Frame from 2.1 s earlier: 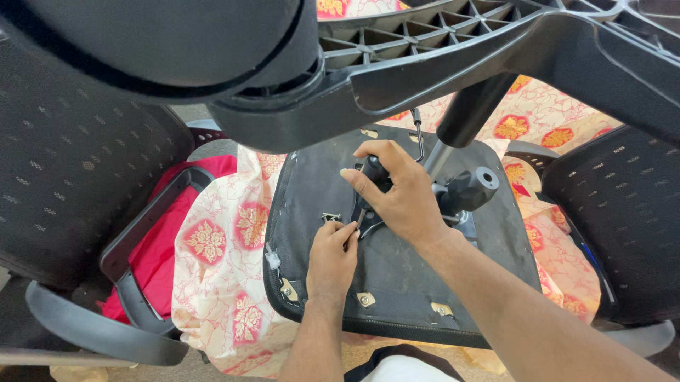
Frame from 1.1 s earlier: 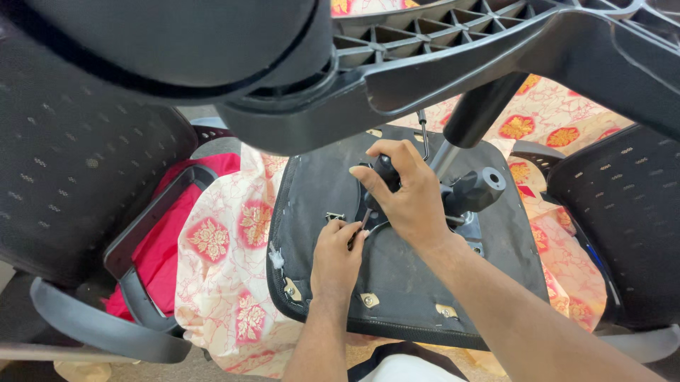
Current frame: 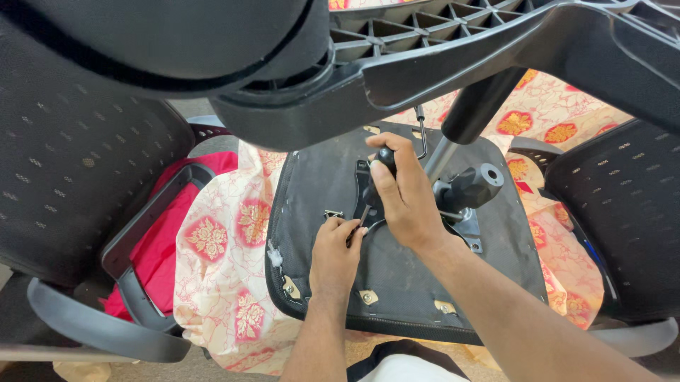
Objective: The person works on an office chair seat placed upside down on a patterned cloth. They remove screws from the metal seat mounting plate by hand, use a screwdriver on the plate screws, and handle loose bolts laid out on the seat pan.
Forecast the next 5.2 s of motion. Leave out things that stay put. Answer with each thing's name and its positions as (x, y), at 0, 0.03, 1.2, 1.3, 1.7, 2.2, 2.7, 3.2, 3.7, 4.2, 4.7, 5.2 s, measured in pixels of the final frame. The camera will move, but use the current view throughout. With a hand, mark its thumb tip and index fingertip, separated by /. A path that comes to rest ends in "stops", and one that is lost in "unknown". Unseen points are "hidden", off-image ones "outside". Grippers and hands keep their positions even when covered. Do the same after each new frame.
right hand: (373, 163)/(373, 137) (372, 166)/(373, 138) (359, 177)/(369, 144) (360, 176)/(376, 155) (360, 177)/(369, 151) (359, 170)/(367, 146) (354, 172)/(364, 145) (354, 172)/(364, 148) (370, 163)/(374, 133) (371, 167)/(377, 140) stops

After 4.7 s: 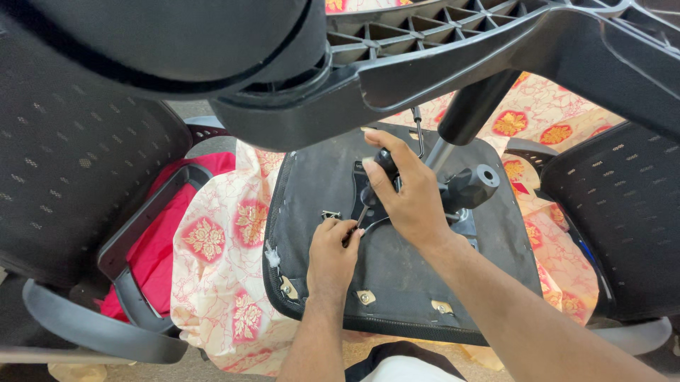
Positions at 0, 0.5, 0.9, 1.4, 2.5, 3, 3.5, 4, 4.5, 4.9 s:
right hand: (370, 168)/(375, 143) (370, 169)/(371, 142) (364, 167)/(370, 148) (368, 169)/(369, 146) (363, 174)/(374, 129) (352, 178)/(366, 140) (352, 174)/(365, 155) (346, 176)/(362, 153) (346, 176)/(360, 156) (350, 180)/(360, 148)

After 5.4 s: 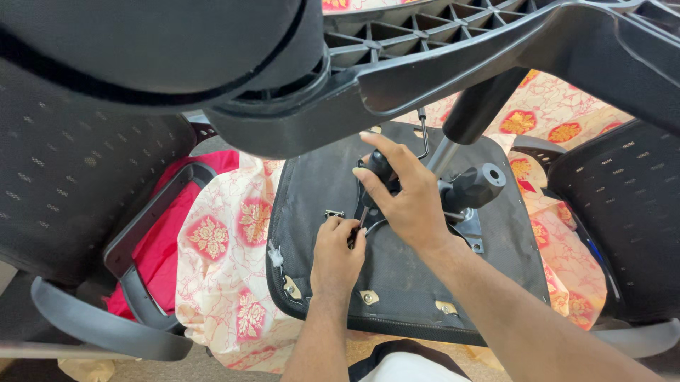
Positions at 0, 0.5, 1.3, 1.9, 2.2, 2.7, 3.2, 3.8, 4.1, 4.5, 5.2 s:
left hand: (362, 231)/(359, 225) (361, 231)/(358, 225) (364, 227)/(358, 224) (364, 227)/(358, 224) (362, 229)/(358, 223) (360, 229)/(359, 223) (361, 232)/(360, 223) (358, 233)/(358, 216) (356, 233)/(356, 204) stops
right hand: (358, 174)/(368, 138) (368, 168)/(374, 139) (368, 159)/(377, 140) (372, 165)/(371, 142) (356, 170)/(371, 166) (369, 169)/(380, 161) (364, 171)/(372, 155) (353, 171)/(372, 148) (356, 171)/(367, 147) (361, 174)/(372, 145) (352, 170)/(367, 156)

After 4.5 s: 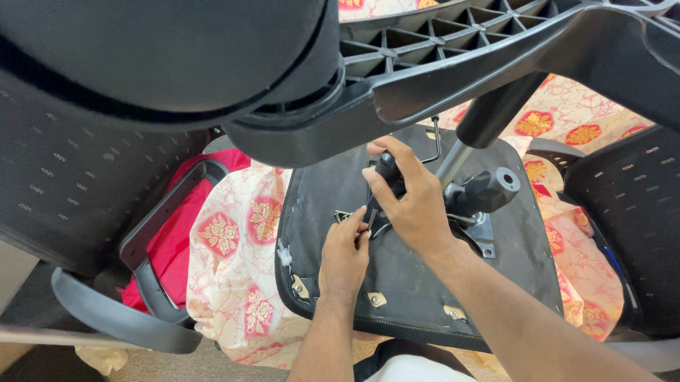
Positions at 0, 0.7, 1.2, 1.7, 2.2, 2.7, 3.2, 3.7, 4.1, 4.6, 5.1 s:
right hand: (371, 178)/(384, 149) (363, 173)/(378, 159) (365, 175)/(381, 157) (368, 174)/(383, 159) (363, 175)/(377, 158) (358, 180)/(370, 149) (367, 177)/(378, 146) (366, 173)/(376, 149) (377, 171)/(382, 149) (382, 181)/(386, 150) (387, 171)/(392, 149)

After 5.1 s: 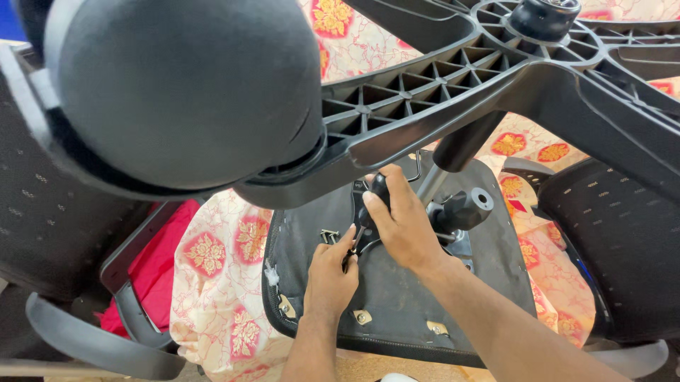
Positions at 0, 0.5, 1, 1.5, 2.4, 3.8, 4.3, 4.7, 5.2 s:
right hand: (365, 193)/(369, 172) (362, 202)/(368, 170) (367, 191)/(374, 157) (358, 197)/(363, 169) (357, 193)/(365, 174) (360, 191)/(374, 169) (355, 194)/(365, 170) (353, 199)/(370, 189) (361, 199)/(380, 182)

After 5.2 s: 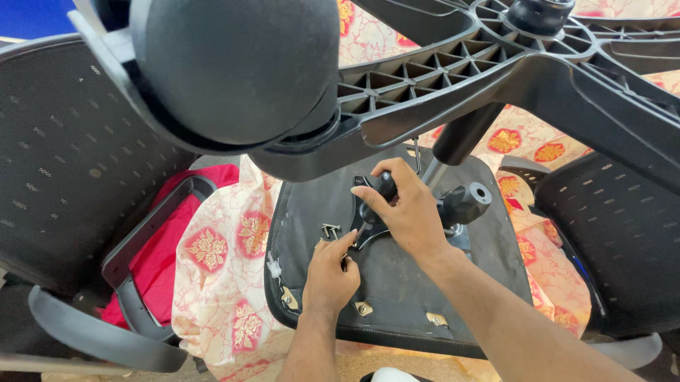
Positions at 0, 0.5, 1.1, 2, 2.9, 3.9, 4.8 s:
black-handled screwdriver: (374, 206) (370, 204) (367, 201) (377, 200) (370, 199) (362, 198) (375, 204)
right hand: (361, 193)/(379, 176) (357, 190)/(373, 177) (357, 182)/(370, 163) (367, 174)/(383, 180) (359, 175)/(363, 154) (344, 180)/(357, 148) (373, 197)/(390, 180)

